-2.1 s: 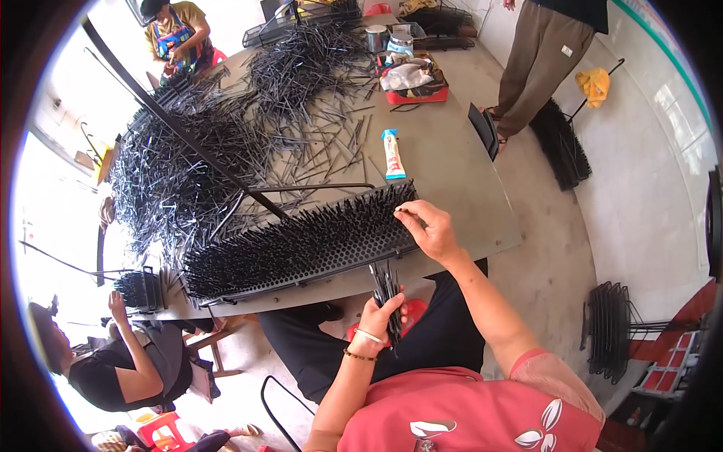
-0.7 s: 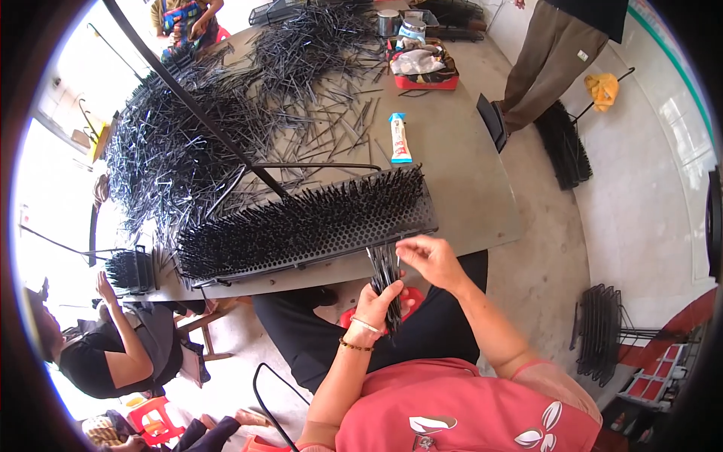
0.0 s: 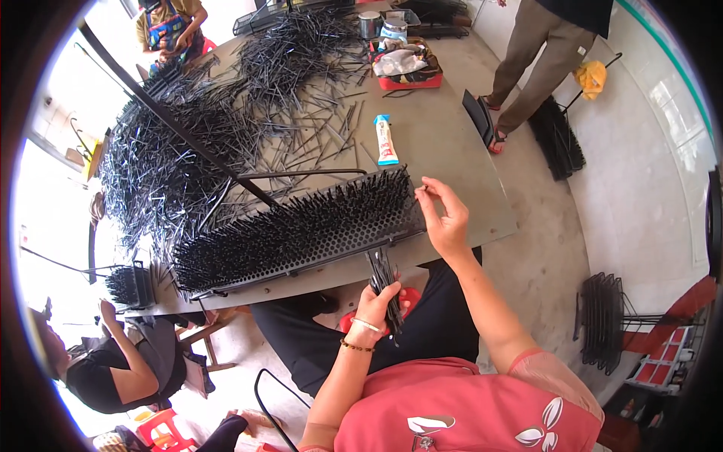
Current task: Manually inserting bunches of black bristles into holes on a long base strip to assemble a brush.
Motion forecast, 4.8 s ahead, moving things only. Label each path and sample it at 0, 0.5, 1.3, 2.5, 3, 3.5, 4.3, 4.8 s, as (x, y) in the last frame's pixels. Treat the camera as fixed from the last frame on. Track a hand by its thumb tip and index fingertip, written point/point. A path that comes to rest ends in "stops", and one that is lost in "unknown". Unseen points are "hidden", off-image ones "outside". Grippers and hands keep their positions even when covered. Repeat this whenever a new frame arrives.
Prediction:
black bristle: hidden hidden hidden (423, 207) (421, 184) (414, 183) hidden hidden
left hand: (396, 283)/(397, 278) (396, 288)/(397, 280) (390, 287)/(388, 277) (394, 287)/(394, 276) (402, 291)/(404, 276) (400, 294)/(402, 279) (404, 300)/(406, 286) (404, 288)/(409, 279)
right hand: (423, 195)/(425, 182) (409, 194)/(411, 181) (400, 209)/(401, 201) (426, 200)/(424, 197) (420, 182)/(423, 175) (415, 187)/(418, 179) (406, 197)/(409, 186) (420, 208)/(422, 196)

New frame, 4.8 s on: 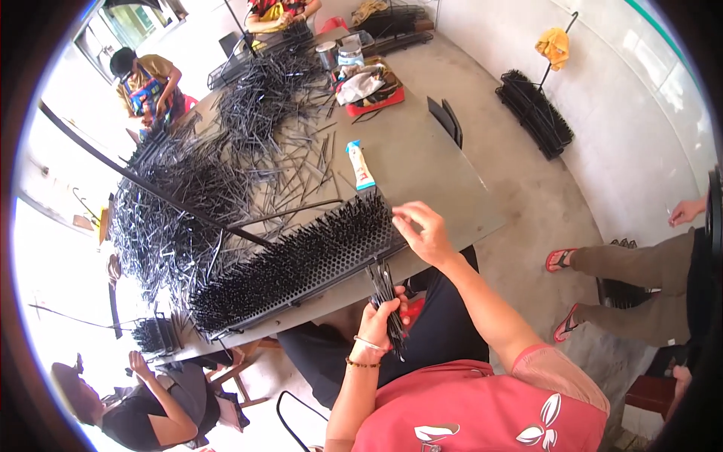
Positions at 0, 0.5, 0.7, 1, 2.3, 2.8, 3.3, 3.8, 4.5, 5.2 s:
bundle of black bristles: (389, 305) (388, 301) (389, 300) (387, 303) (385, 301) (387, 302) (387, 303) (379, 303) (346, 322) (338, 328)
black bristle: hidden (403, 261) (398, 207) (381, 204) hidden hidden hidden hidden hidden hidden
black bristle: hidden hidden hidden hidden (394, 272) (389, 211) (385, 212) hidden hidden hidden
black bristle: hidden hidden hidden hidden hidden hidden hidden hidden (343, 298) (310, 266)
left hand: (397, 301)/(401, 292) (396, 293)/(401, 288) (395, 290)/(400, 284) (396, 297)/(400, 290) (396, 291)/(396, 288) (398, 294)/(398, 283) (398, 295)/(396, 281) (392, 296)/(390, 281) (355, 313)/(358, 302) (340, 317)/(346, 309)
right hand: (396, 224)/(396, 212) (403, 244)/(401, 241) (401, 210)/(401, 195) (385, 209)/(385, 194) (396, 259)/(393, 255) (396, 201)/(396, 195) (391, 211)/(392, 205) (377, 255)/(377, 248) (339, 286)/(344, 290) (315, 250)/(314, 243)

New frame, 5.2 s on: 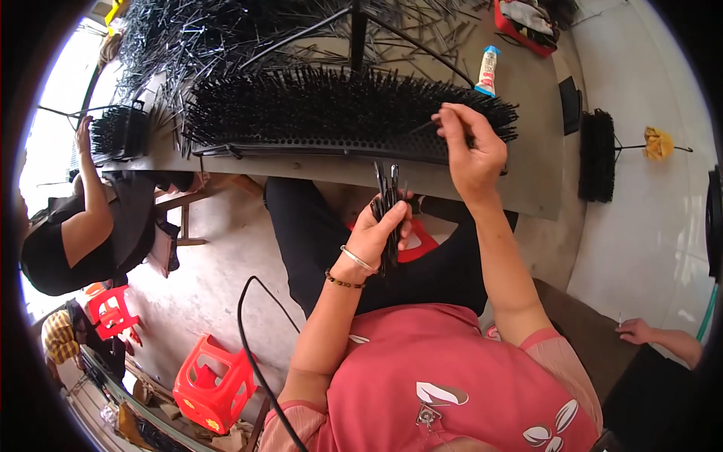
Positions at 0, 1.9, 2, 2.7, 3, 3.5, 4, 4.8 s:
bundle of black bristles: (389, 215) (405, 215) (404, 214) (404, 217) (399, 212) (394, 208) (398, 208) (404, 216)
black bristle: hidden (432, 174) (437, 165) (433, 114) (423, 114) hidden hidden hidden
black bristle: hidden hidden hidden hidden hidden hidden (442, 171) (436, 109)
left hand: (403, 204)/(409, 198) (421, 208)/(424, 200) (421, 209)/(424, 200) (420, 214)/(421, 202) (415, 206)/(414, 195) (413, 205)/(411, 192) (411, 201)/(412, 194) (420, 211)/(421, 201)
right hand: (448, 114)/(447, 106) (446, 151)/(443, 151) (453, 141)/(450, 141) (433, 119)/(438, 114) (423, 121)/(427, 115) (418, 133)/(421, 121) (466, 143)/(459, 146) (439, 111)/(443, 107)

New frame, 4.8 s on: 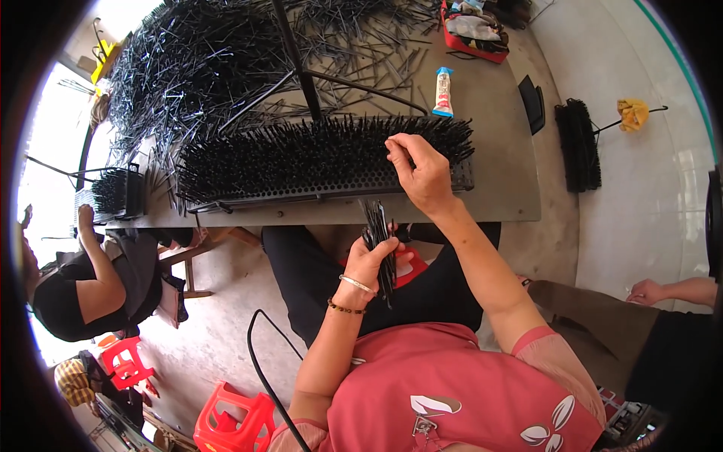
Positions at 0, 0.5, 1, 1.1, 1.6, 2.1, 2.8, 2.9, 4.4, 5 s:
black bristle: hidden hidden hidden (402, 223) (430, 165) (393, 152) hidden hidden hidden hidden
right hand: (392, 145)/(394, 140) (384, 161)/(387, 155) (395, 220)/(394, 219) (405, 206)/(401, 208) (442, 151)/(438, 148) (397, 156)/(399, 149) (396, 183)/(398, 173) (393, 202)/(393, 195) (399, 148)/(401, 138) (393, 159)/(390, 145)

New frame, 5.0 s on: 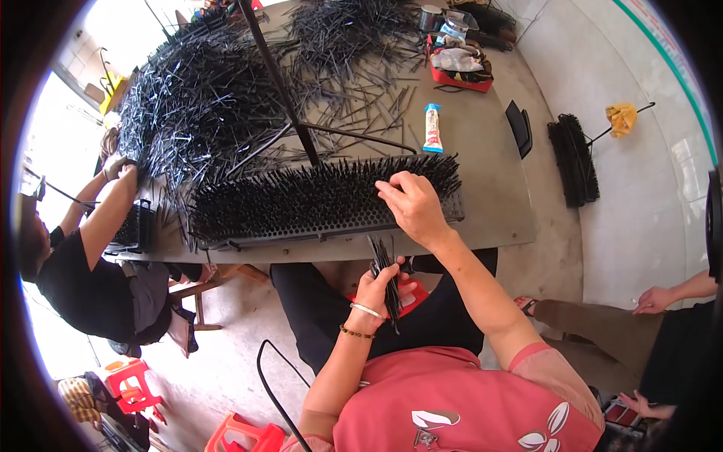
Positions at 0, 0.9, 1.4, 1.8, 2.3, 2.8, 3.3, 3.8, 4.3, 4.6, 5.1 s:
bundle of black bristles: (386, 276) (394, 272) (391, 276) (391, 276) (395, 276) (397, 276) (394, 278) (396, 279) (405, 278) (400, 274) (388, 278)
black bristle: hidden (406, 238) (395, 181) hidden hidden hidden hidden hidden hidden hidden hidden
small bunch of black bristles: hidden hidden hidden hidden hidden hidden hidden hidden (414, 249) (413, 236) (428, 218)
left hand: (394, 266)/(401, 261) (401, 263)/(408, 257) (404, 271)/(410, 264) (402, 270)/(407, 261) (407, 271)/(414, 261) (408, 268)/(416, 260) (404, 271)/(411, 260) (405, 273)/(414, 264) (419, 277)/(427, 268) (414, 273)/(420, 262) (401, 273)/(409, 262)
right hand: (386, 199)/(382, 186) (410, 215)/(406, 212) (397, 188)/(399, 177) (392, 195)/(394, 185) (396, 233)/(399, 233) (420, 191)/(418, 184) (400, 196)/(403, 185) (409, 204)/(410, 191) (419, 225)/(412, 233) (422, 204)/(415, 208) (451, 183)/(443, 183)

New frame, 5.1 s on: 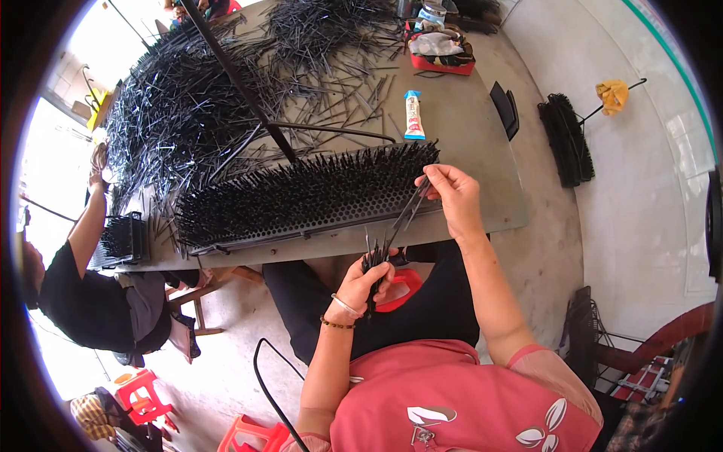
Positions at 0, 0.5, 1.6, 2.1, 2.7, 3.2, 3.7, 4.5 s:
small bunch of black bristles: (410, 207) (421, 197) (399, 174) (396, 175) (397, 170) (407, 171) (405, 169) (387, 183)
right hand: (432, 170)/(424, 170) (438, 174)/(434, 171) (404, 174)/(404, 166) (400, 176)/(401, 169) (404, 171)/(403, 164) (412, 172)/(411, 165) (411, 170)/(410, 164) (391, 189)/(390, 181)

